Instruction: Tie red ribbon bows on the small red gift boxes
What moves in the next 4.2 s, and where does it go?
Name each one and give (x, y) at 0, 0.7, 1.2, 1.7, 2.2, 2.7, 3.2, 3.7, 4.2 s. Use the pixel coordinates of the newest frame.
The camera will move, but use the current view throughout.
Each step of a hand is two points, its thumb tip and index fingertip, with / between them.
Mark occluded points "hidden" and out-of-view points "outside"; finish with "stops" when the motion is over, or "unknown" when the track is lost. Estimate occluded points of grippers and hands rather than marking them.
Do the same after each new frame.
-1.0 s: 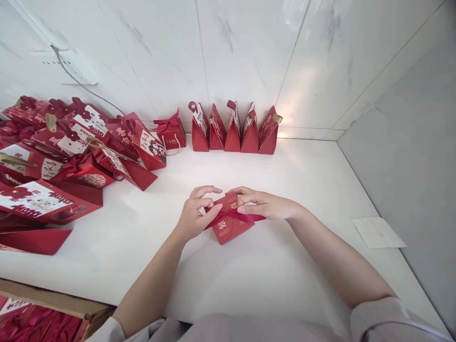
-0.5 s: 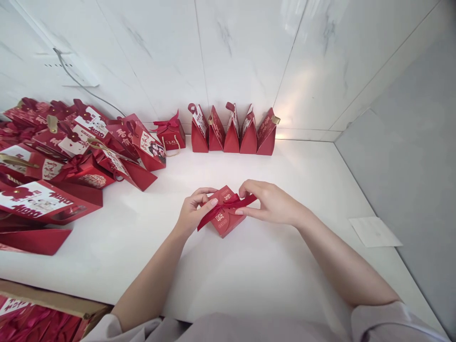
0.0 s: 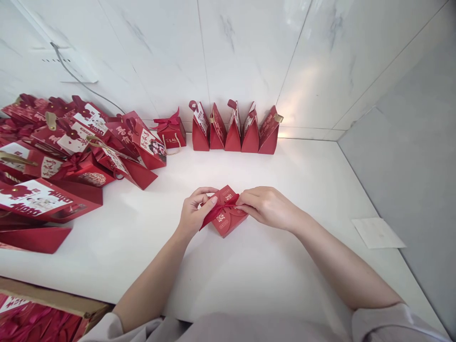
small red gift box with ribbon bow: (227, 211) (226, 213) (227, 216) (226, 221) (231, 226) (230, 226) (228, 223) (230, 219) (229, 219)
left hand: (216, 198)/(206, 215) (213, 194)/(217, 204) (223, 207)/(207, 213) (209, 213)/(202, 218) (218, 224)/(222, 208) (221, 218)/(210, 226) (218, 209)/(208, 220) (214, 203)/(207, 216) (218, 206)/(210, 222)
right hand: (241, 203)/(244, 210) (259, 202)/(258, 216) (263, 238)/(256, 231) (238, 211)/(239, 219) (237, 214)/(242, 217) (240, 217)/(241, 227) (242, 217)/(241, 227) (244, 212)/(246, 220) (243, 219)/(257, 220)

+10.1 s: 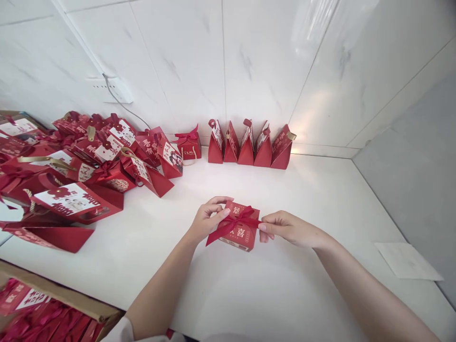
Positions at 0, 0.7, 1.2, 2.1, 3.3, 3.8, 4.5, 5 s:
small red gift box with ribbon bow: (239, 226) (238, 228) (240, 228) (253, 282) (247, 218) (247, 217) (250, 218) (251, 219)
left hand: (229, 209)/(221, 225) (228, 209)/(220, 227) (220, 209)/(215, 212) (228, 279)/(228, 252) (234, 218)/(225, 219) (234, 215)/(227, 227) (236, 219)/(232, 229) (233, 222)/(227, 225)
right hand: (259, 225)/(266, 242) (265, 241)/(273, 254) (259, 200)/(254, 204) (256, 251)/(248, 258) (265, 198)/(267, 210) (261, 211)/(261, 222) (256, 209)/(269, 215) (261, 200)/(268, 211)

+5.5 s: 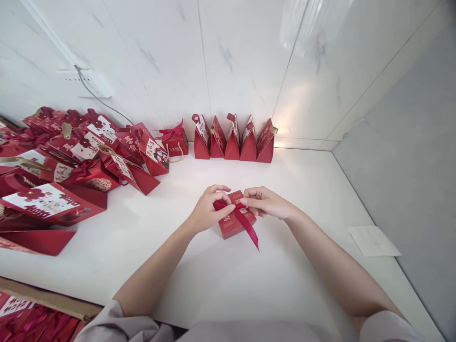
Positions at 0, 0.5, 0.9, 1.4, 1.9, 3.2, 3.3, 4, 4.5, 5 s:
small red gift box with ribbon bow: (235, 214) (234, 215) (229, 208) (225, 200) (226, 203) (220, 214) (222, 217) (224, 220) (230, 217) (231, 217)
left hand: (234, 207)/(232, 209) (227, 209)/(228, 211) (220, 200)/(212, 209) (215, 201)/(211, 198) (219, 206)/(215, 214) (221, 219)/(209, 218) (224, 224)/(212, 222) (228, 216)/(214, 216) (232, 212)/(229, 213) (233, 214)/(229, 214)
right hand: (240, 201)/(247, 208) (239, 197)/(238, 201) (228, 225)/(224, 228) (226, 223)/(229, 230) (211, 225)/(206, 236) (253, 201)/(251, 206) (244, 197)/(241, 196) (238, 206)/(239, 207) (243, 200)/(243, 205) (246, 203)/(242, 211)

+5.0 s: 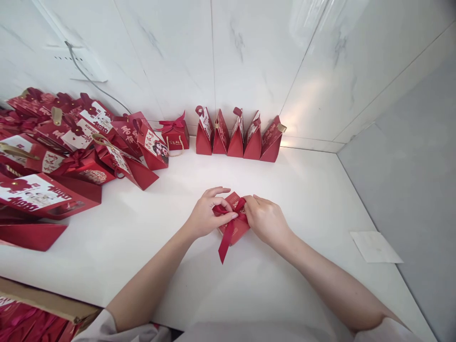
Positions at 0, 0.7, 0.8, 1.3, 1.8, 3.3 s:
left hand: (236, 215)/(232, 215) (226, 204)/(217, 216) (226, 205)/(218, 216) (224, 203)/(221, 216) (220, 196)/(228, 209) (223, 199)/(216, 215)
right hand: (250, 204)/(244, 212) (244, 203)/(239, 201) (244, 204)/(242, 202) (248, 205)/(250, 210) (242, 222)/(249, 218) (242, 208)/(249, 219)

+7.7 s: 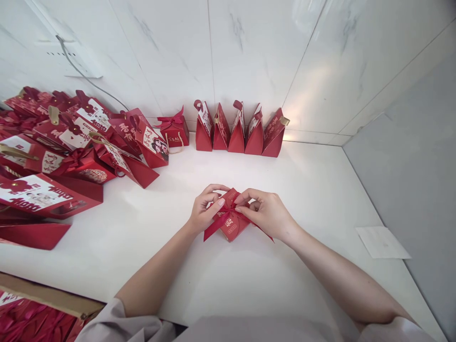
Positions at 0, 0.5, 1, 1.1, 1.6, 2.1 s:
left hand: (223, 200)/(215, 214) (223, 198)/(216, 213) (219, 196)/(222, 211) stops
right hand: (239, 208)/(238, 208) (241, 210)/(239, 208) (240, 217)/(243, 210) (244, 215)/(243, 211) (242, 217)/(242, 207) (249, 212)/(250, 204)

